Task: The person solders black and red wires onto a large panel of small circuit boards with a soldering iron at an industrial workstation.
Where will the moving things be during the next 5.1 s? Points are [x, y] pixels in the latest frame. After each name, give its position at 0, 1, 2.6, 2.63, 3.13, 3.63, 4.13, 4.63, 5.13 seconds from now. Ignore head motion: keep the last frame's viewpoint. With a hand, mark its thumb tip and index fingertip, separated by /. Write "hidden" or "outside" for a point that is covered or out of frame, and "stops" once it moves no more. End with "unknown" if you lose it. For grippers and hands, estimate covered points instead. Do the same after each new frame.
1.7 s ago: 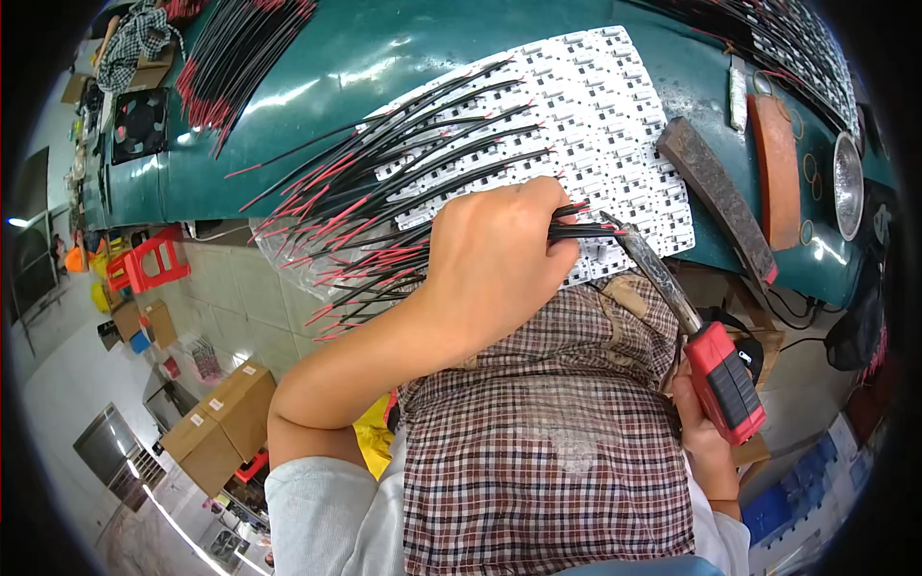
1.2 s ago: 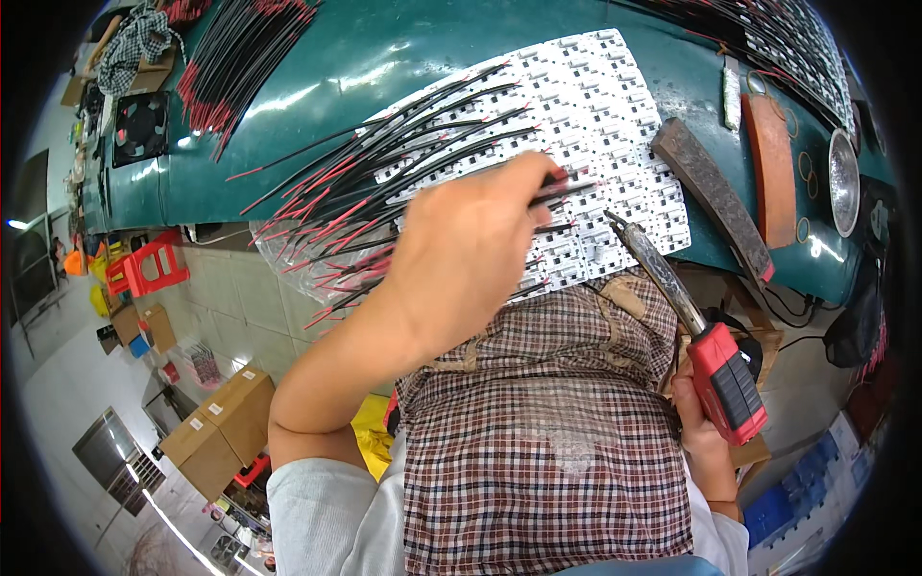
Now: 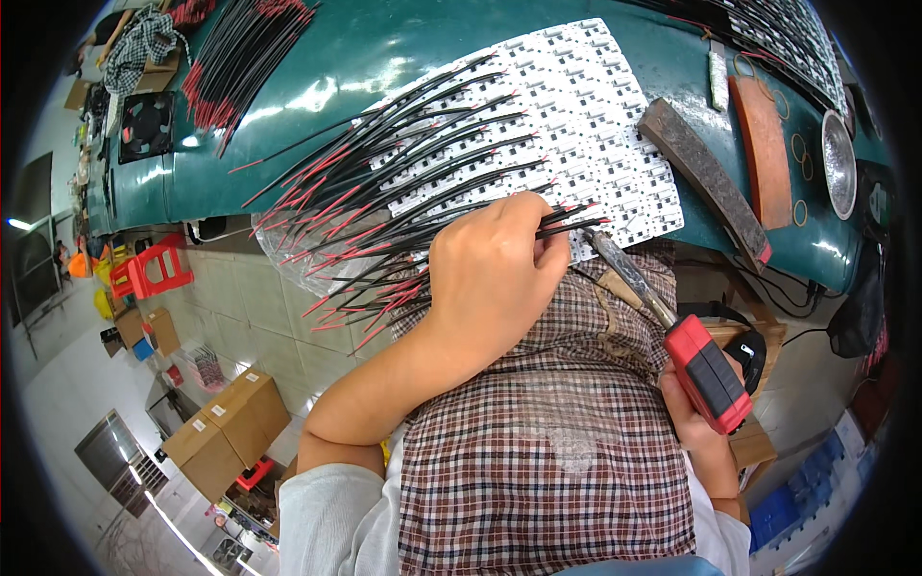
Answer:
red and black soldering gun: [683, 336] [685, 344] [710, 366] [708, 366] [687, 358] [692, 359] [686, 357] [713, 354] [734, 317]
thin bunch of black and red wires: [442, 270] [467, 246] [472, 272] [472, 275] [479, 273] [481, 272] [474, 266] [474, 265] [453, 229]
right hand: [662, 377]/[671, 358] [660, 385]/[671, 369] [670, 405]/[680, 387] [669, 406]/[679, 386] [659, 401]/[671, 381] [660, 399]/[671, 379] [659, 401]/[671, 381] [671, 403]/[682, 386] [690, 367]/[701, 346]

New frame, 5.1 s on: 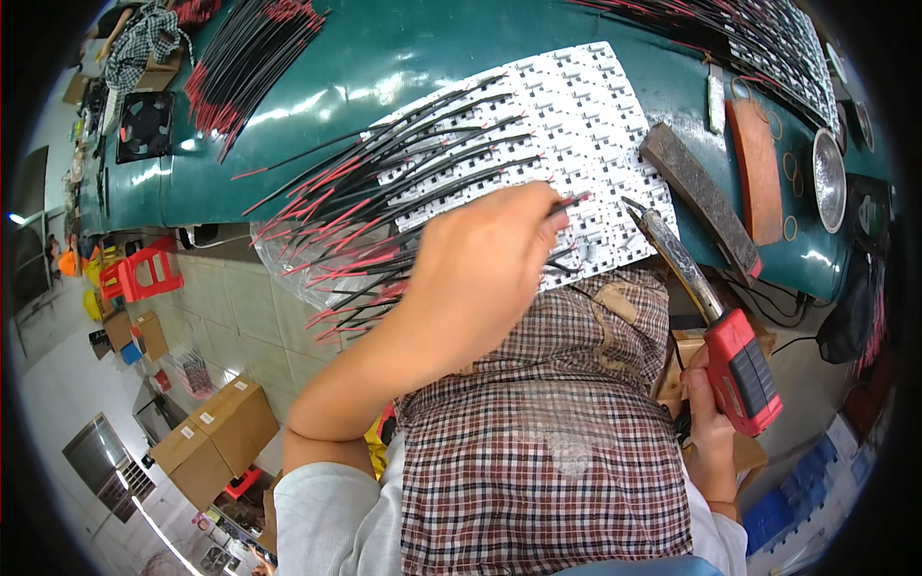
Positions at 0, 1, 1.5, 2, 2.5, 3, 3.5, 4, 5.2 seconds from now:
red and black soldering gun: [725, 328] [690, 193] [681, 191] [692, 201] [690, 205] [711, 210] [717, 224] [693, 230] [685, 230]
thin bunch of black and red wires: [458, 245] [433, 135] [435, 140] [431, 137] [432, 136] [420, 139] [425, 152] [430, 167] [435, 167]
left hand: [547, 215]/[543, 211] [533, 102]/[514, 96] [530, 109]/[512, 101] [530, 108]/[512, 100] [529, 103]/[512, 95] [516, 93]/[502, 98] [530, 102]/[519, 92] [537, 129]/[516, 125] [528, 134]/[515, 125]
right hand: [683, 377]/[693, 357] [668, 264]/[672, 236] [664, 267]/[667, 229] [668, 277]/[674, 244] [666, 285]/[674, 252] [679, 282]/[689, 259] [688, 288]/[701, 257] [668, 296]/[681, 264] [663, 299]/[672, 270]

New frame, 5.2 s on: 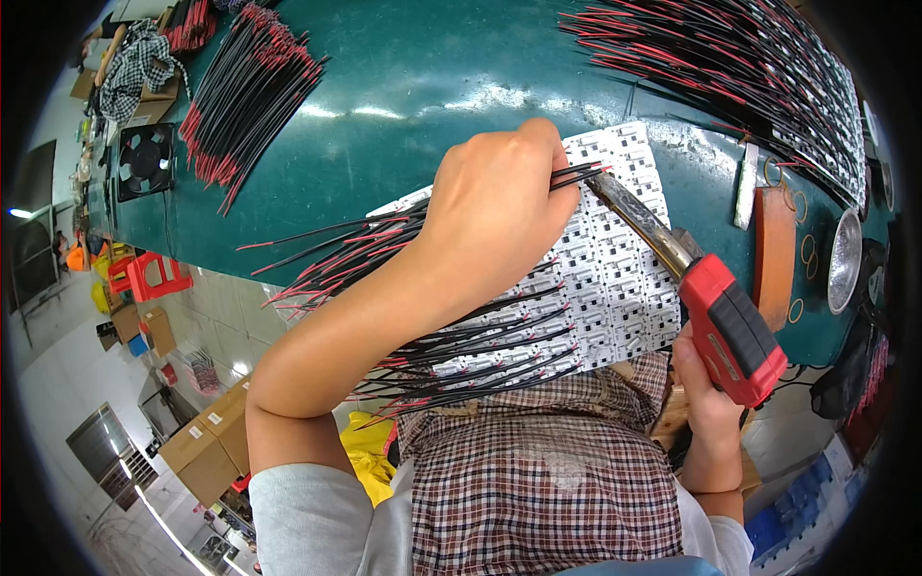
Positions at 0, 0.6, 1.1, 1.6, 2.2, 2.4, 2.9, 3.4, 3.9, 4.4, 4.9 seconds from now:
red and black soldering gun: [702, 279] [709, 286] [701, 288] [719, 287] [718, 312] [703, 305] [698, 302] [701, 307] [714, 300] [730, 314] [703, 320]
thin bunch of black and red wires: [461, 210] [456, 207] [457, 201] [452, 200] [460, 232] [463, 227] [464, 227] [461, 213] [464, 206] [450, 202] [466, 237]
left hand: [555, 180]/[543, 168] [557, 177]/[541, 167] [560, 176]/[538, 166] [558, 164]/[537, 165] [566, 201]/[548, 185] [569, 201]/[547, 190] [564, 199]/[545, 192] [561, 194]/[543, 190] [565, 190]/[543, 184] [564, 161]/[550, 157] [570, 214]/[557, 211]
right hand: [672, 345]/[684, 318] [675, 348]/[693, 315] [671, 352]/[686, 323] [684, 345]/[699, 318] [677, 368]/[692, 338] [665, 365]/[677, 342] [663, 362]/[676, 340] [665, 367]/[676, 346] [674, 361]/[686, 340] [691, 368]/[704, 343] [668, 376]/[679, 355]

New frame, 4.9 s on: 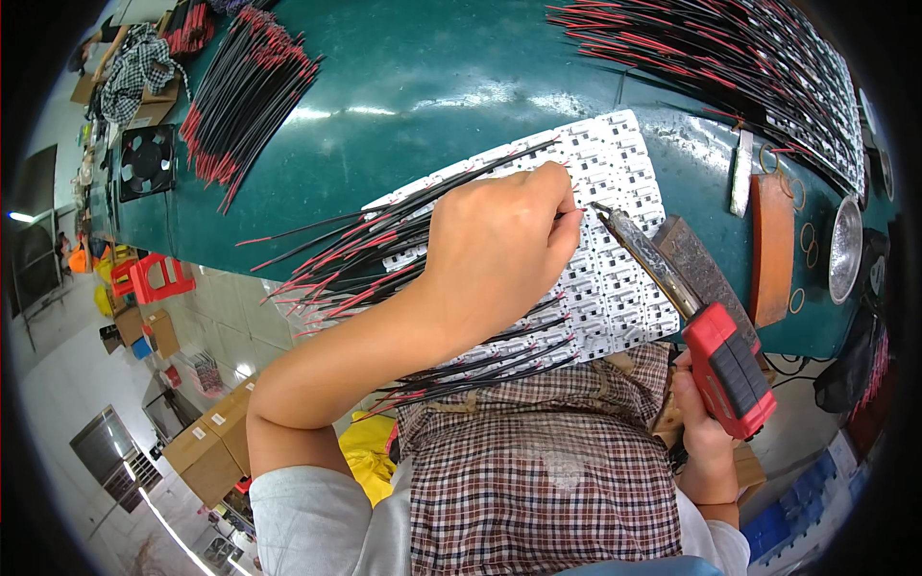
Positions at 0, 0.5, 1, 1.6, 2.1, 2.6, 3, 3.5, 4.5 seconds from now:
red and black soldering gun: [706, 324] [708, 333] [702, 328] [733, 319] [729, 310] [727, 307] [728, 296] [741, 304] [713, 332]
thick bunch of black and red wires: hidden hidden hidden hidden [291, 117] [254, 105] [216, 141] [259, 82] [509, 231]
left hand: [568, 215]/[554, 213] [565, 219]/[556, 219] [567, 212]/[559, 208] [555, 192]/[547, 185] [300, 126]/[292, 94] [264, 114]/[259, 94] [176, 115]/[193, 91] [264, 33]/[280, 31] [584, 229]/[563, 217]
right hand: [670, 382]/[681, 360] [671, 391]/[682, 366] [669, 384]/[680, 361] [695, 367]/[706, 353] [697, 360]/[704, 349] [696, 357]/[703, 349] [699, 349]/[705, 347] [710, 353]/[718, 344] [678, 386]/[688, 366]

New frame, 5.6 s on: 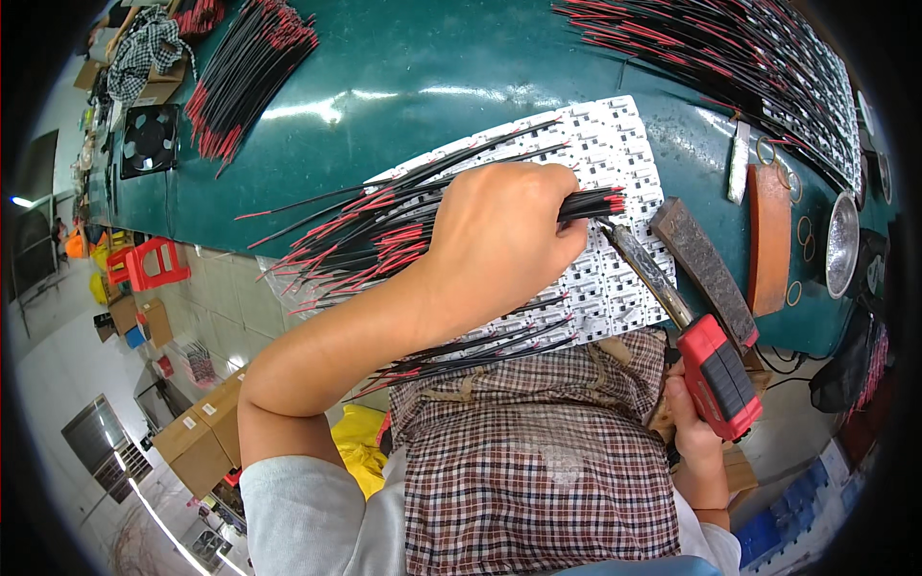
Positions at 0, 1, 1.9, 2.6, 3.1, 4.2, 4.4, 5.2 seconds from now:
red and black soldering gun: [699, 336] [713, 339] [716, 350] [694, 349] [698, 349] [706, 353] [707, 355] [701, 370]
thick bunch of black and red wires: [493, 223] [495, 215] [502, 251] [496, 254] [499, 252] [498, 245] [495, 234] [497, 276]
left hand: [577, 219]/[550, 214] [576, 215]/[546, 210] [565, 250]/[572, 226] [570, 249]/[566, 230] [573, 244]/[562, 231] [590, 237]/[565, 219] [583, 223]/[567, 209] [563, 272]/[568, 242]
right hand: [660, 387]/[672, 372] [670, 385]/[681, 368] [670, 398]/[681, 379] [659, 396]/[668, 372] [660, 395]/[671, 372] [666, 399]/[675, 383] [667, 401]/[676, 385] [659, 415]/[672, 392]

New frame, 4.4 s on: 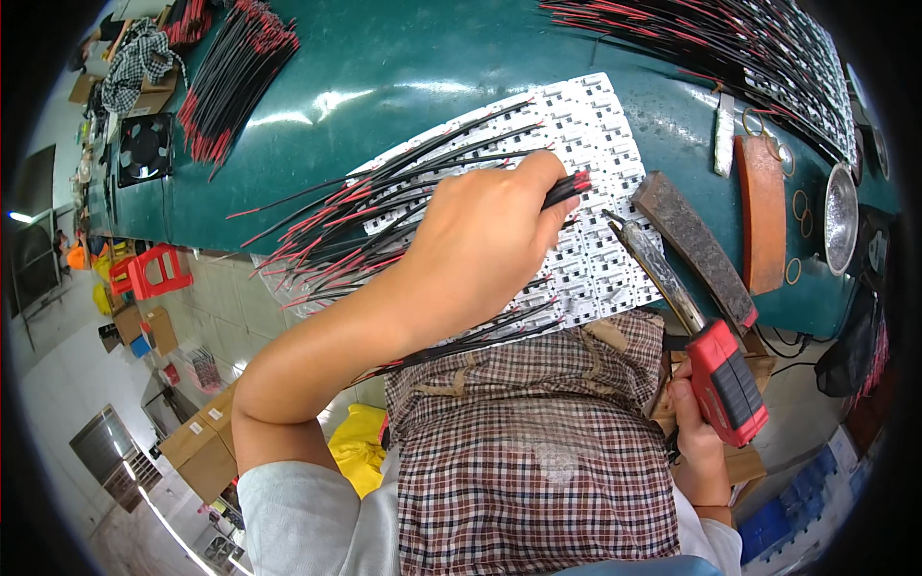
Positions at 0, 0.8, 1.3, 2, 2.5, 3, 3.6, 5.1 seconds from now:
red and black soldering gun: [707, 341] [702, 357] [687, 353] [689, 356] [687, 354] [684, 358] [703, 359] [678, 369]
thick bunch of black and red wires: [475, 220] [480, 263] [482, 260] [486, 255] [490, 258] [490, 254] [487, 250] [491, 297]
left hand: [565, 205]/[548, 192] [548, 257]/[551, 226] [560, 254]/[553, 226] [570, 248]/[552, 230] [563, 252]/[548, 237] [572, 243]/[549, 235] [573, 242]/[551, 227] [563, 274]/[555, 256]
right hand: [667, 390]/[675, 373] [659, 405]/[672, 381] [654, 403]/[664, 377] [656, 402]/[669, 378] [655, 399]/[666, 374] [656, 399]/[669, 379] [660, 404]/[673, 385] [649, 409]/[658, 390]

